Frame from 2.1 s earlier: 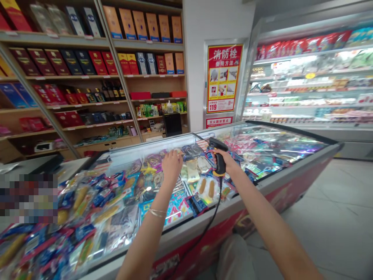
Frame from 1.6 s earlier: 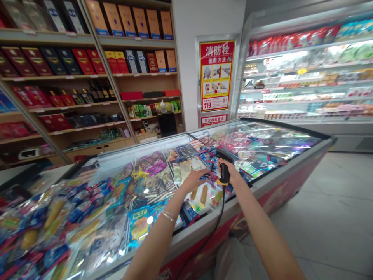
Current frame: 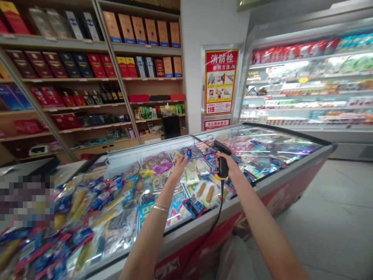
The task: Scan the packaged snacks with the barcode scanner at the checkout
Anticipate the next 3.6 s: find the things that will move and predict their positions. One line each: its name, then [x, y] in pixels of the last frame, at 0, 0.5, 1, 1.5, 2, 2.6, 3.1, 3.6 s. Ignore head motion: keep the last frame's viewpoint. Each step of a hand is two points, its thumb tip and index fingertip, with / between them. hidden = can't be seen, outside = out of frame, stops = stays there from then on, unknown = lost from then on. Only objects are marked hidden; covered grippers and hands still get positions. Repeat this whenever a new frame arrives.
black and yellow barcode scanner: [223, 159] [176, 168] [162, 182] [163, 183] [147, 183] [136, 197] stops
blue snack packet with pink edge: [186, 156] [139, 162] [133, 171] [132, 172] [75, 174] [52, 201] stops
left hand: [187, 157]/[189, 156] [136, 164]/[143, 163] [130, 171]/[136, 168] [128, 171]/[136, 168] [79, 173]/[74, 170] [62, 195]/[50, 194] stops
right hand: [215, 154]/[217, 155] [169, 164]/[170, 165] [156, 178]/[157, 179] [156, 178]/[157, 179] [139, 179]/[140, 180] [127, 194]/[128, 195] stops

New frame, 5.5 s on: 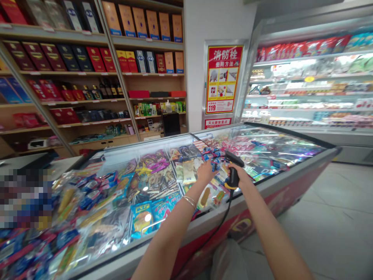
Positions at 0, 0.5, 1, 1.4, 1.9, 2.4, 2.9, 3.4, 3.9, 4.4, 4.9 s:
black and yellow barcode scanner: [233, 170] [234, 171] [215, 164] [177, 166] [162, 177] [160, 181] [160, 182] [149, 180] [126, 197] [128, 196] [146, 186]
blue snack packet with pink edge: [213, 166] [208, 165] [170, 163] [141, 167] [140, 172] [137, 175] [136, 175] [85, 172] [46, 191] [56, 192] hidden
left hand: [218, 171]/[210, 160] [213, 173]/[208, 166] [167, 170]/[165, 159] [140, 175]/[140, 163] [135, 179]/[137, 168] [134, 179]/[135, 176] [134, 180]/[134, 175] [87, 178]/[74, 166] [64, 192]/[42, 186] [68, 191]/[59, 186] [77, 173]/[77, 168]
right hand: [226, 163]/[228, 165] [228, 165]/[230, 168] [207, 158]/[209, 160] [170, 161]/[171, 161] [154, 177]/[157, 178] [151, 180]/[153, 182] [151, 181]/[153, 184] [139, 178]/[142, 179] [116, 194]/[119, 196] [120, 193]/[121, 195] [136, 179]/[137, 182]

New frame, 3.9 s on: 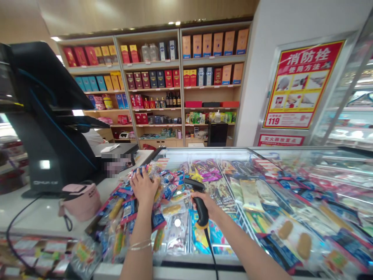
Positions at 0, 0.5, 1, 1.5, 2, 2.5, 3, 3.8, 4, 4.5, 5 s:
black and yellow barcode scanner: [199, 200] [199, 199] [224, 197] [323, 197] [318, 202] [313, 200] [292, 189] [285, 203] [284, 203] [287, 203] [283, 188]
clear packet with brown snack: [285, 230] [285, 230] [285, 230] [285, 230] [283, 228] [267, 201] [248, 188] [221, 170] [221, 170] [223, 171] [210, 167]
left hand: [153, 176]/[143, 167] [156, 176]/[150, 170] [170, 165]/[167, 160] [251, 182]/[247, 176] [291, 224]/[275, 212] [269, 208]/[262, 200] unknown
right hand: [190, 193]/[191, 196] [192, 192]/[192, 195] [215, 186]/[216, 190] [306, 182]/[308, 184] [304, 192]/[310, 196] [299, 188]/[302, 191] [278, 181]/[280, 183] [272, 197]/[270, 195] [271, 198]/[272, 198] [273, 197]/[274, 198] [268, 179]/[270, 182]

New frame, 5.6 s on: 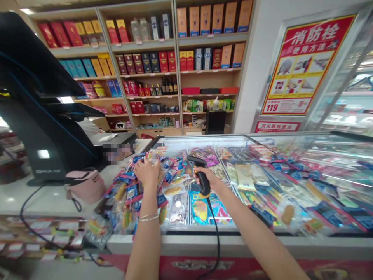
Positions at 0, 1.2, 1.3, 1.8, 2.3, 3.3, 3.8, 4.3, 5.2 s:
black and yellow barcode scanner: [202, 174] [201, 179] [201, 180] [203, 180] [203, 180] [245, 161] [321, 180] [318, 184] [274, 167]
dark blue snack packet with pink edge: [261, 215] [261, 215] [261, 215] [261, 215] [261, 215] [261, 215] [261, 215] [260, 214] [222, 157]
left hand: [156, 159]/[145, 157] [154, 161]/[149, 159] [154, 161]/[149, 159] [150, 161]/[145, 158] [151, 161]/[146, 159] [171, 149]/[169, 146] [253, 165]/[254, 159] [263, 226]/[267, 210] [224, 156]/[216, 154]
right hand: [193, 169]/[195, 172] [194, 173]/[194, 176] [194, 173]/[194, 176] [196, 173]/[196, 177] [196, 173]/[197, 177] [236, 153]/[236, 156] [307, 169]/[310, 172] [308, 174]/[309, 179] [265, 160]/[264, 161]

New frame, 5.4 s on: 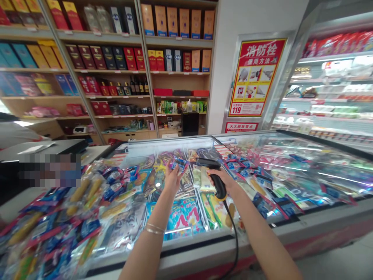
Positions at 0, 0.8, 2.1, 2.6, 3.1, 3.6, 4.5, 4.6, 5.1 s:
black and yellow barcode scanner: [215, 177] [211, 182] [148, 193] [153, 196] [159, 184] [257, 165] [270, 176] [270, 177] [248, 164]
dark blue snack packet with pink edge: [178, 164] [174, 165] [85, 172] hidden hidden hidden hidden hidden hidden
blue snack packet with pink edge: hidden hidden hidden hidden hidden hidden [233, 159] [229, 157] [178, 155]
left hand: [180, 164]/[172, 161] [176, 165]/[169, 168] [96, 171]/[88, 166] [92, 169]/[77, 168] [91, 167]/[75, 153] [192, 144]/[188, 136] [234, 160]/[234, 156] [230, 159]/[230, 154] [181, 160]/[179, 151]
right hand: [207, 172]/[209, 174] [202, 178]/[206, 182] [139, 189]/[140, 192] [146, 190]/[146, 192] [152, 178]/[153, 182] [249, 157]/[251, 159] [262, 168]/[265, 171] [262, 169]/[264, 171] [241, 159]/[242, 160]

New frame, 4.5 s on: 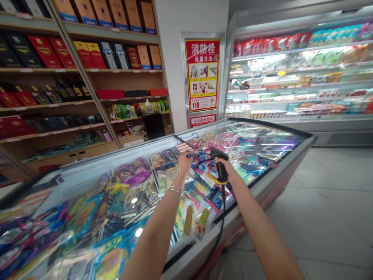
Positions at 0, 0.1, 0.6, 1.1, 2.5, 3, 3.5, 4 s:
black and yellow barcode scanner: [221, 165] [221, 165] [197, 161] [114, 200] [109, 214] [102, 233] [105, 229] [172, 170]
blue snack packet with pink edge: [191, 156] [186, 156] [121, 172] [59, 209] [28, 219] outside hidden hidden
left hand: [192, 157]/[192, 153] [188, 157]/[188, 152] [125, 178]/[123, 167] [59, 214]/[59, 200] [36, 221]/[29, 209] outside outside [115, 168]/[109, 158]
right hand: [215, 159]/[216, 162] [214, 159]/[216, 162] [190, 157]/[191, 159] [102, 200]/[107, 201] [96, 214]/[100, 215] [89, 229]/[92, 233] [88, 226]/[94, 224] [163, 166]/[166, 165]

